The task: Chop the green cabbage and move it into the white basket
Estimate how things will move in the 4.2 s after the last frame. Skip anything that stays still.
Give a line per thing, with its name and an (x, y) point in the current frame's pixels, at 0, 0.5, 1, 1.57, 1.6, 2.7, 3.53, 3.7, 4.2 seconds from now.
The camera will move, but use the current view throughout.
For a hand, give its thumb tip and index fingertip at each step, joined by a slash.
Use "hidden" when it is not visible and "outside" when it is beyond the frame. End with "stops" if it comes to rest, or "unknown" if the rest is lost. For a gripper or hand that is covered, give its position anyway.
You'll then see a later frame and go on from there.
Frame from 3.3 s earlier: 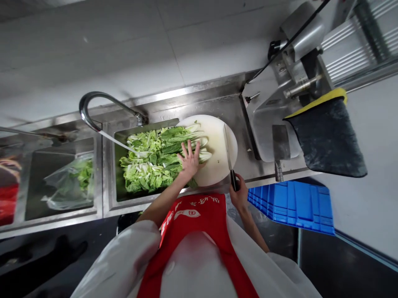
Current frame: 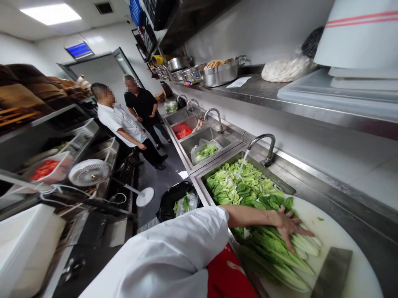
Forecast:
black-handled steel cleaver: hidden (329, 276) (324, 263) (326, 263) (326, 264) (327, 249) (326, 250) (331, 258) (322, 249)
bunch of green cabbage: (274, 242) (284, 237) (280, 234) (280, 237) (280, 237) (286, 226) (286, 224) (286, 224) (286, 228)
left hand: (295, 244)/(310, 234) (305, 247)/(316, 224) (305, 250)/(314, 224) (313, 251)/(320, 228) (314, 251)/(320, 228) (291, 243)/(309, 221) (292, 239)/(309, 214) (294, 239)/(310, 215) (291, 246)/(307, 220)

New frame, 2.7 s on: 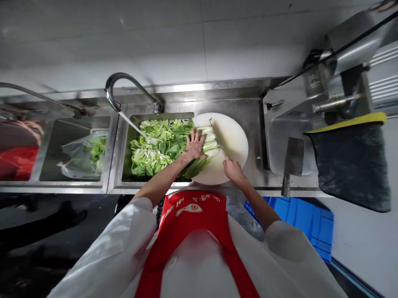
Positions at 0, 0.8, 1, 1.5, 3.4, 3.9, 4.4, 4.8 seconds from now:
black-handled steel cleaver: (218, 141) (218, 141) (221, 143) (215, 144) (209, 144) (194, 144) (209, 158) (209, 156)
right hand: (226, 161)/(226, 159) (226, 161)/(226, 160) (228, 161)/(229, 161) (223, 169)/(224, 169) (221, 165)/(222, 166) (205, 159)/(207, 160) (218, 168)/(219, 171) (219, 172)/(221, 173)

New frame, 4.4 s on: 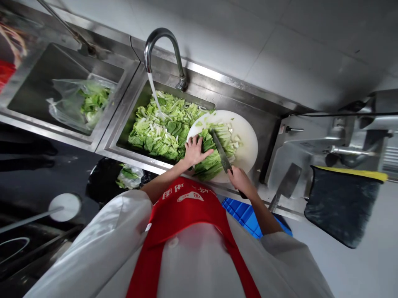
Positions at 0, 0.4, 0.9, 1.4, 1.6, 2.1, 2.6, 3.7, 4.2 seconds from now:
black-handled steel cleaver: (222, 155) (220, 152) (218, 152) (259, 172) (262, 175) (257, 171) (253, 172) (247, 168) (235, 154)
bunch of green cabbage: (215, 150) (211, 149) (224, 143) (226, 147) (229, 147) (202, 141) (170, 142) hidden hidden
left hand: (211, 150)/(202, 137) (212, 171)/(210, 150) (171, 146)/(156, 137) (230, 134)/(219, 119) (230, 150)/(225, 129) (201, 146)/(196, 130) (213, 152)/(211, 143) (226, 121)/(224, 114) (239, 151)/(238, 143)
right hand: (228, 167)/(227, 170) (225, 171)/(225, 172) (226, 171)/(225, 173) (256, 190)/(252, 193) (256, 192)/(252, 197) (253, 187)/(250, 193) (250, 187)/(247, 191) (242, 179)/(241, 184) (226, 168)/(228, 173)

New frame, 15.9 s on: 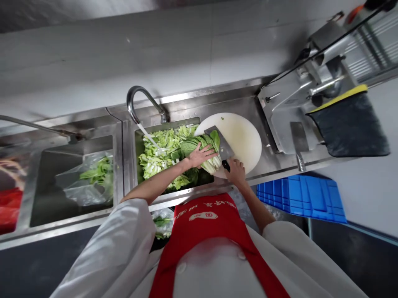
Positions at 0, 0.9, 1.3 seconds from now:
black-handled steel cleaver: (221, 147) (243, 145) (239, 142)
bunch of green cabbage: (201, 151) (221, 145) (218, 150)
left hand: (199, 166)/(217, 154) (232, 151)/(226, 132) (232, 147)/(224, 134)
right hand: (224, 168)/(226, 158) (247, 169)/(246, 168) (243, 163)/(243, 163)

